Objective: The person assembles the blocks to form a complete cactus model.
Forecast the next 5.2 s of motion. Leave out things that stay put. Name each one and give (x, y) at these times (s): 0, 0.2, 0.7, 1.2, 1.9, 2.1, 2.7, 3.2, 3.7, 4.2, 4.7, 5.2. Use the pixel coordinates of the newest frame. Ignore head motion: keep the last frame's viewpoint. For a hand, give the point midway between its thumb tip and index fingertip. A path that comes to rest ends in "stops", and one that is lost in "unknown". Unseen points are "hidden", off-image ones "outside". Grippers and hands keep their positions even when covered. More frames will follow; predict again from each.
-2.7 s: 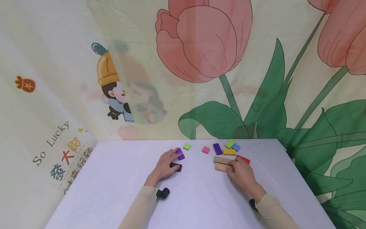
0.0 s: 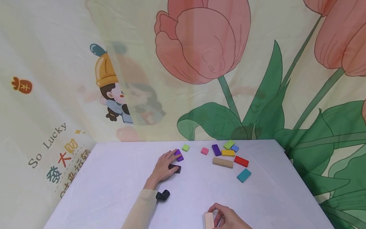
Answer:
tan wooden long block: (223, 162) (223, 162) (223, 162) (223, 162) (222, 163) (222, 162) (217, 166) (208, 191) (207, 200) (207, 203) stops
right hand: (208, 223) (208, 225) (208, 227) (215, 187) (224, 161) (224, 163) (216, 163) (206, 184) (204, 192) (205, 195) stops

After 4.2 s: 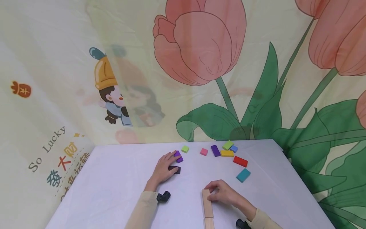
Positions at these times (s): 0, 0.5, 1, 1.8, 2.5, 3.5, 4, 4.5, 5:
small pink block: (204, 151) (204, 151) (204, 151) (204, 151) (204, 151) (205, 154) (204, 174) (204, 185) (205, 186)
right hand: (205, 195) (205, 196) (204, 196) (205, 213) (207, 153) (204, 155) (203, 172) (203, 185) (203, 183)

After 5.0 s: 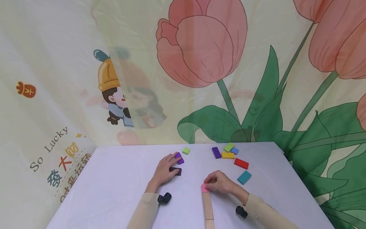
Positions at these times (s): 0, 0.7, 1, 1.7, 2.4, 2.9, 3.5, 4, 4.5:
purple rectangular block: (216, 153) (215, 152) (214, 151) (206, 170) (204, 176) stops
yellow rectangular block: (228, 155) (228, 155) (228, 155) (228, 155) (228, 155) (228, 155) (226, 154) (226, 153) (214, 154)
right hand: (204, 185) (216, 150) (214, 150) (205, 166) (204, 173) (203, 173) (229, 156) (228, 156) (215, 150)

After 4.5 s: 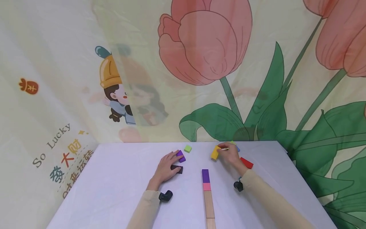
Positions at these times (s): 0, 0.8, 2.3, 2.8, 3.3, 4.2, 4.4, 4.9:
yellow rectangular block: (216, 153) (205, 162) stops
small blue block: (238, 149) (238, 149) (235, 149) (229, 146) (207, 152) (203, 154) stops
right hand: (217, 149) (205, 159) (239, 149) (231, 146) (208, 151) (204, 154) stops

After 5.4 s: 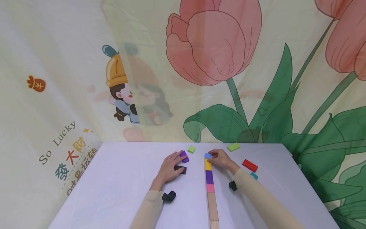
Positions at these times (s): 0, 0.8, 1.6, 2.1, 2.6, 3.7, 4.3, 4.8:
red rectangular block: (250, 165) (250, 165) (250, 165) (250, 165) (250, 165) (246, 163) (227, 202) (225, 206)
right hand: (208, 157) (208, 157) (209, 155) (208, 155) (210, 153) (243, 166) (222, 205) (221, 210)

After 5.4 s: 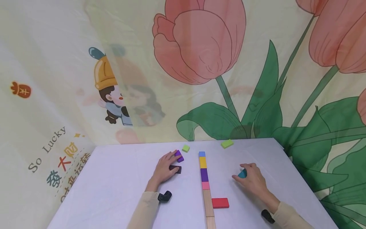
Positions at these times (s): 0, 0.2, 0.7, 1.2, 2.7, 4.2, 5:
teal rectangular block: (243, 174) (245, 173) (237, 173) (225, 184) (224, 189) stops
lime green rectangular block: (227, 144) (227, 144) (227, 144) (227, 144) (227, 144) (224, 143) (223, 173)
right hand: (236, 173) (244, 173) (238, 170) (224, 179) (222, 185) (226, 142) (221, 171)

